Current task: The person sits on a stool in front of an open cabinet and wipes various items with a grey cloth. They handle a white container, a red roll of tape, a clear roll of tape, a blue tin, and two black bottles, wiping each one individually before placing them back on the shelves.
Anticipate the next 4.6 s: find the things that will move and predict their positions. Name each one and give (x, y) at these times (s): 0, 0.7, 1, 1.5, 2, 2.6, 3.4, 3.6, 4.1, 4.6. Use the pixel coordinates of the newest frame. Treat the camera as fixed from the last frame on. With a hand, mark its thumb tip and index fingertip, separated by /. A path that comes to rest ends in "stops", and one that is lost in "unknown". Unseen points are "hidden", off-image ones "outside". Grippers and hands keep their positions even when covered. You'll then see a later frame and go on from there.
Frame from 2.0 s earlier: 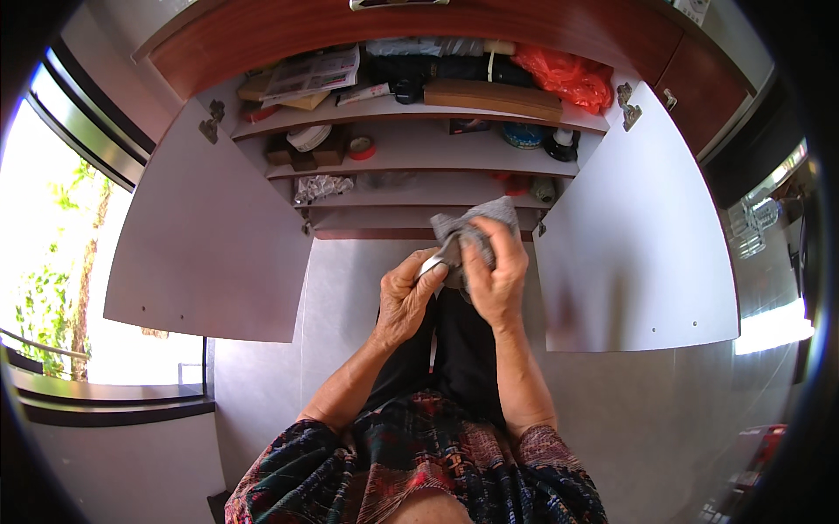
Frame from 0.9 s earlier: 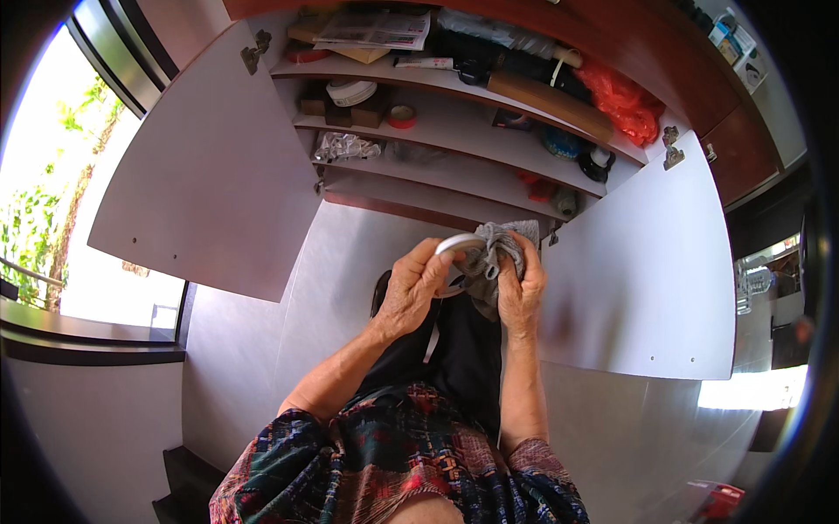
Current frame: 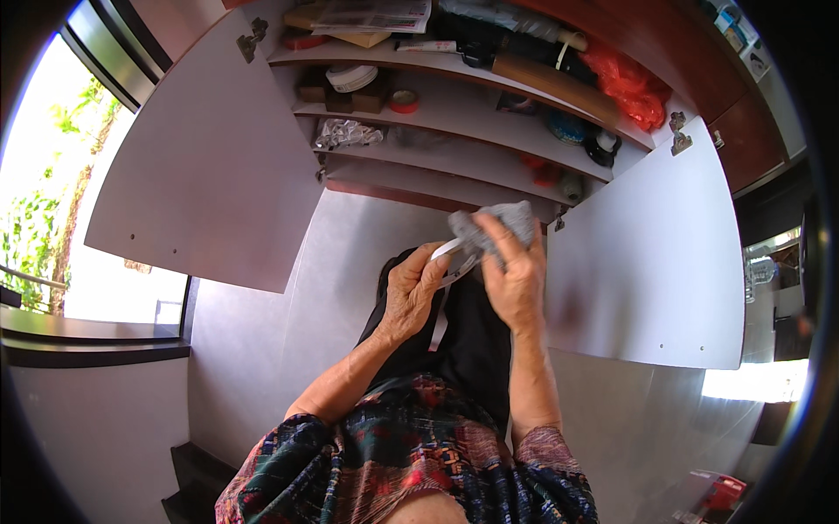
grey cloth: (496, 225) (489, 259) (472, 295) (458, 268) (475, 268) (500, 271) (505, 273) (502, 248) (503, 259) (470, 316)
clear roll of tape: (454, 261) (466, 251) (459, 252) (458, 263) (461, 268) (460, 267) (468, 256) (471, 271) (460, 261) (448, 258)
left hand: (443, 255)/(450, 250) (446, 250)/(464, 239) (433, 250)/(448, 240) (423, 252)/(446, 243) (433, 253)/(450, 240) (437, 248)/(455, 249) (452, 261)/(469, 273) (457, 274)/(467, 292) (420, 242)/(443, 263) (413, 238)/(433, 260)
right hand: (487, 252)/(483, 216) (482, 284)/(478, 257) (474, 298)/(470, 276) (455, 304)/(448, 275) (471, 301)/(468, 283) (488, 272)/(504, 251) (485, 289)/(505, 266) (491, 263)/(505, 242) (497, 261)/(506, 242) (458, 342)/(455, 316)

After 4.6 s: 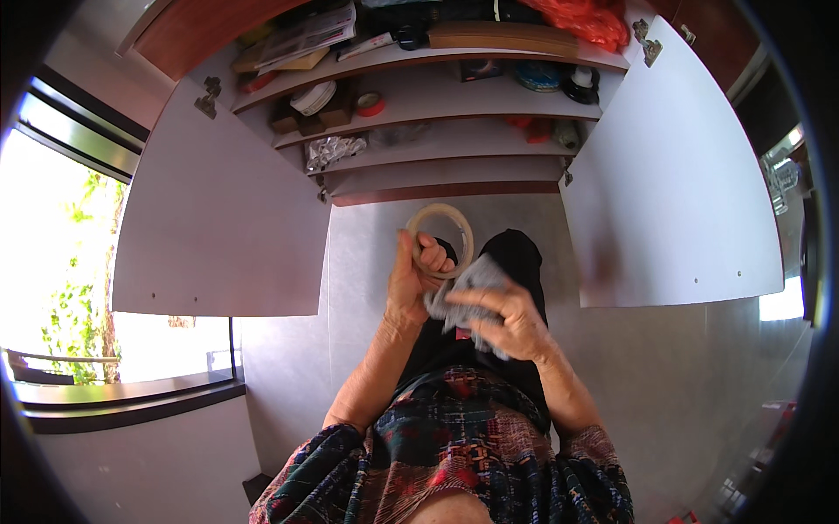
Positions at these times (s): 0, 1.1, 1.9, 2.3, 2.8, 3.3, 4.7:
grey cloth: (472, 295) (453, 249) (466, 264) (485, 218) (482, 196) (491, 185) (540, 168)
clear roll of tape: (439, 241) (449, 237) (424, 225) (410, 176) (418, 102) (417, 95) hidden
left hand: (400, 231)/(424, 247) (411, 236)/(442, 223) (385, 220)/(414, 210) (413, 185)/(424, 189) (420, 119)/(423, 113) (410, 99)/(414, 93) (539, 100)/(515, 67)
right hand: (468, 324)/(453, 298) (443, 277)/(441, 239) (472, 287)/(454, 267) (484, 246)/(472, 219) (481, 218)/(471, 197) (487, 209)/(479, 185) (531, 184)/(538, 158)

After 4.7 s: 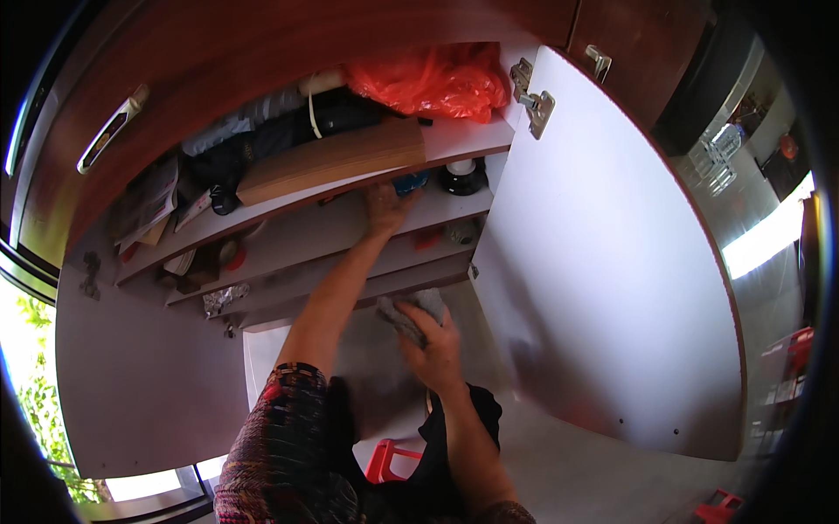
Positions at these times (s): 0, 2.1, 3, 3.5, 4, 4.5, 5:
grey cloth: (412, 312) (326, 351) (329, 329) (385, 325) (378, 336) (383, 341) (409, 329)
round blue tin: (409, 183) hidden (299, 363) (304, 370) (318, 395) (301, 358) (292, 346)
left hand: (422, 197)/(388, 162) (358, 387)/(360, 355) (289, 324)/(338, 315) (339, 337)/(348, 313) (361, 360)/(366, 337) (310, 323)/(332, 313) (297, 315)/(312, 308)
right hand: (404, 333)/(405, 303) (321, 375)/(305, 369) (332, 387)/(308, 373) (385, 317)/(381, 297) (378, 334)/(370, 313) (383, 323)/(385, 302) (392, 348)/(412, 314)

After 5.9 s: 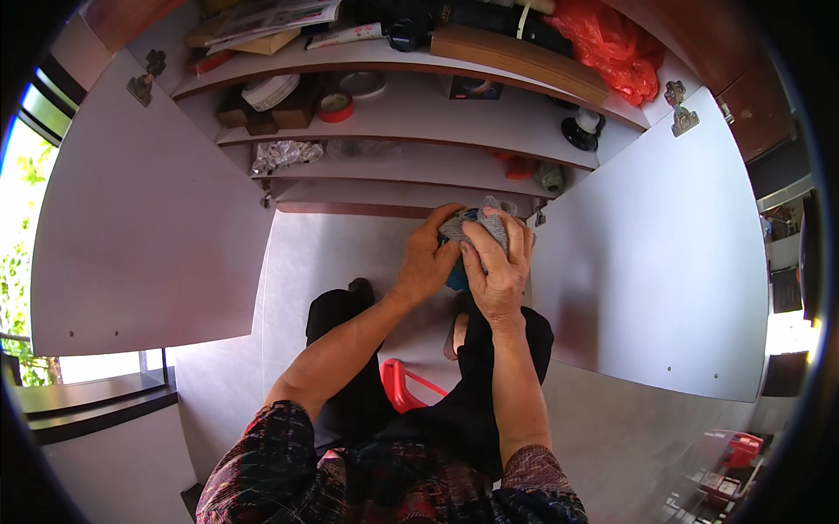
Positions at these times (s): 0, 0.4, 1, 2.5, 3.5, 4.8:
grey cloth: (480, 228) (512, 248) (493, 252) (457, 259) (511, 229) (470, 233)
round blue tin: (464, 252) (468, 251) (466, 229) (454, 292) (463, 263) (461, 242)
left hand: (468, 232)/(459, 210) (462, 224)/(462, 211) (448, 208)/(447, 199) (457, 290)/(461, 250) (460, 239)/(460, 232) (433, 216)/(444, 222)
right hand: (481, 236)/(483, 222) (520, 225)/(519, 210) (503, 236)/(512, 228) (451, 263)/(453, 243) (490, 235)/(490, 209) (452, 252)/(451, 223)

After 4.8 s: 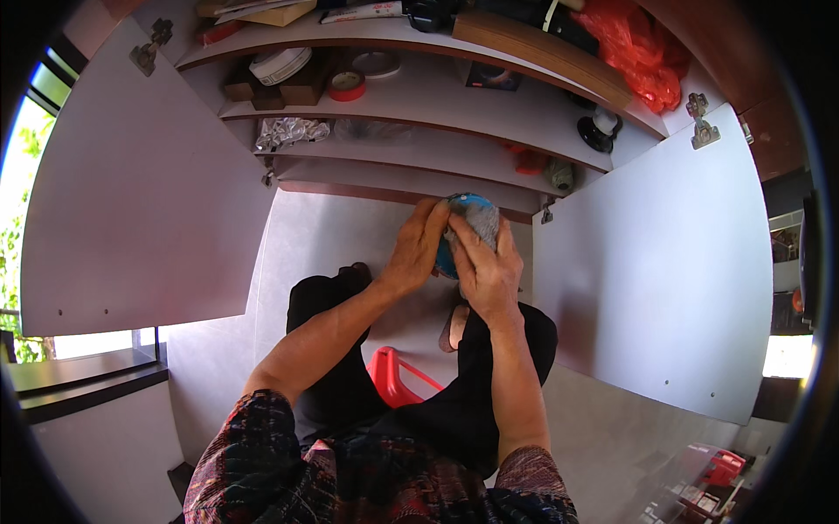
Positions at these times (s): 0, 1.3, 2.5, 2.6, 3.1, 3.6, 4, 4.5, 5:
grey cloth: (477, 225) (469, 222) (479, 256) (484, 255) (500, 225) (502, 267) (495, 265) (495, 253) (492, 258)
round blue tin: (467, 234) (461, 230) (435, 224) (437, 227) (453, 268) (445, 262) (447, 268) (455, 225) (442, 251)
left hand: (440, 205)/(450, 212) (439, 202)/(445, 213) (412, 179)/(417, 185) (422, 181)/(428, 188) (461, 217)/(462, 212) (453, 213)/(453, 209) (468, 231)/(453, 213) (430, 189)/(444, 198) (447, 212)/(445, 205)
right hand: (457, 244)/(458, 214) (457, 242)/(450, 217) (473, 254)/(479, 235) (477, 256)/(483, 238) (496, 234)/(496, 213) (497, 261)/(498, 243) (486, 257)/(496, 225) (485, 245)/(507, 227) (489, 244)/(494, 226)

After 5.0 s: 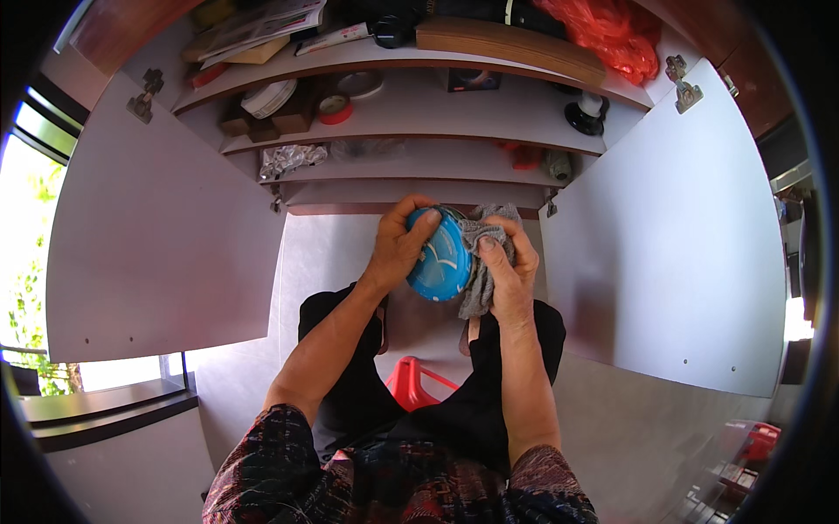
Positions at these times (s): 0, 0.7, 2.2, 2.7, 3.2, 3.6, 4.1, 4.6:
grey cloth: (485, 254) (481, 261) (455, 274) (455, 239) (495, 211) (433, 238) (481, 230) (439, 238)
round blue tin: (439, 254) (447, 308) (418, 215) (417, 215) (461, 244) (443, 229) (439, 208) (426, 203)
left hand: (438, 216)/(437, 209) (472, 297)/(465, 199) (387, 181)/(406, 190) (385, 188)/(398, 197) (442, 218)/(437, 219) (412, 204)/(432, 209) (404, 198)/(428, 197) (391, 202)/(424, 203)
right hand: (480, 241)/(484, 223) (476, 269)/(470, 253) (458, 248)/(460, 232) (434, 258)/(429, 238) (474, 227)/(478, 203) (428, 267)/(415, 252) (476, 228)/(490, 207) (427, 263)/(418, 248)

